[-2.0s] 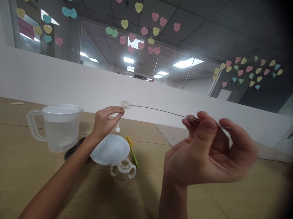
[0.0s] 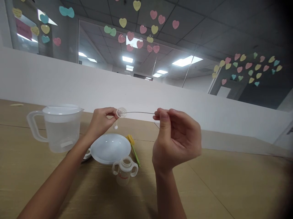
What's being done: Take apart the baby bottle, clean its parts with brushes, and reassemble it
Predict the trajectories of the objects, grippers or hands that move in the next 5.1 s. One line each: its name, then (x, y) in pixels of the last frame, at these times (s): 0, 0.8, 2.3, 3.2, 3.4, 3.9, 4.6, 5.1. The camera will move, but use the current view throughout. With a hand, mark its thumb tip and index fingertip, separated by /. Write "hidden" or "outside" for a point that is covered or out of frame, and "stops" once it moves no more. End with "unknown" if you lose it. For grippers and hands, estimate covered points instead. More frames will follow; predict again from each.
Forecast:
thin wire straw brush: (144, 113) (143, 113) (133, 116) (151, 115) (136, 123) (127, 130) (126, 131) (125, 132)
clear bottle nipple with straw: (121, 113) (122, 113) (128, 117) (133, 127) (136, 142) (131, 147) (128, 140) (128, 142)
left hand: (118, 115)/(119, 117) (118, 115)/(119, 118) (126, 118)/(127, 117) (133, 131)/(134, 129) (136, 143)/(137, 140) (130, 148)/(133, 146) (131, 144)/(130, 141) (131, 146)/(131, 143)
right hand: (163, 114)/(169, 110) (161, 115)/(165, 111) (136, 114)/(132, 112) (163, 110)/(162, 107) (143, 116)/(142, 114) (129, 124)/(127, 123) (126, 127)/(125, 125) (126, 128)/(124, 127)

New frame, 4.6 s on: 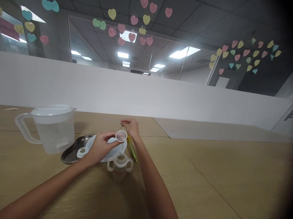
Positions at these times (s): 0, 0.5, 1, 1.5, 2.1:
thin wire straw brush: (121, 127) (120, 129) (114, 136) (109, 139) (115, 140)
clear bottle nipple with straw: (121, 136) (120, 138) (123, 146) (126, 151) (122, 154)
left hand: (123, 140)/(123, 137) (123, 142)/(124, 139) (125, 151)/(126, 147) (127, 156)/(129, 154) (120, 156)/(123, 154)
right hand: (121, 123)/(119, 122) (121, 124)/(119, 123) (120, 133)/(119, 132) (120, 136)/(120, 134) (125, 138)/(124, 137)

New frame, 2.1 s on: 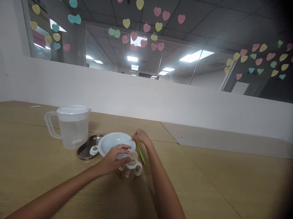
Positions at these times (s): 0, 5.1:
thin wire straw brush: (125, 141) (112, 154)
left hand: (130, 157)/(133, 155) outside

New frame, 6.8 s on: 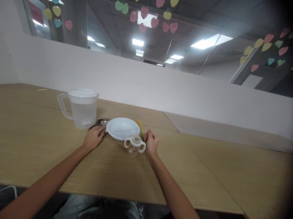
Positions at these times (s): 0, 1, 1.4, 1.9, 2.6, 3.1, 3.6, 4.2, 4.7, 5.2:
clear bottle nipple with straw: hidden hidden (131, 137) (134, 139) (139, 130) (136, 134) stops
white screw collar ring: (104, 130) (138, 145) (134, 142) (138, 144) (138, 134) (136, 138) stops
left hand: (104, 131)/(106, 128) (133, 142)/(139, 137) (128, 131)/(130, 131) (130, 133)/(132, 132) (131, 150)/(132, 134) (131, 150)/(132, 135) (131, 150)/(131, 137) (131, 150)/(129, 138) (131, 151)/(130, 137) (131, 150)/(131, 136)
right hand: (149, 129)/(144, 135) (134, 152)/(140, 136) (128, 145)/(134, 134) (130, 146)/(137, 138) (134, 137)/(140, 130) (132, 140)/(137, 134) (134, 141)/(136, 134) (136, 143)/(137, 137) (141, 142)/(139, 140) (138, 145)/(136, 143)

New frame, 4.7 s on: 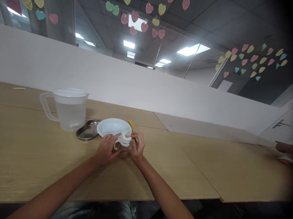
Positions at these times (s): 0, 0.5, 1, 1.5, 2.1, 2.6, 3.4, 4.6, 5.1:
right hand: (133, 140)/(130, 138) (130, 143)/(128, 141) (127, 137)/(128, 132) (129, 137)/(128, 134) (122, 140)/(129, 132) (130, 140)/(130, 137) (130, 143)/(130, 137) (126, 140)/(129, 132) (122, 141)/(126, 131)

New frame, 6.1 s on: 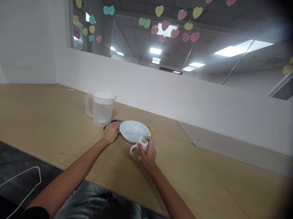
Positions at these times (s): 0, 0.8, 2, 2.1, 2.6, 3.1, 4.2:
clear plastic bottle cap: (114, 125) (123, 123) (143, 141) (143, 142) (142, 142) (142, 142) (138, 134)
left hand: (118, 128)/(122, 124) (124, 126)/(121, 119) (140, 145)/(145, 137) (140, 145)/(145, 137) (141, 145)/(145, 138) (143, 146)/(144, 137) (140, 137)/(138, 129)

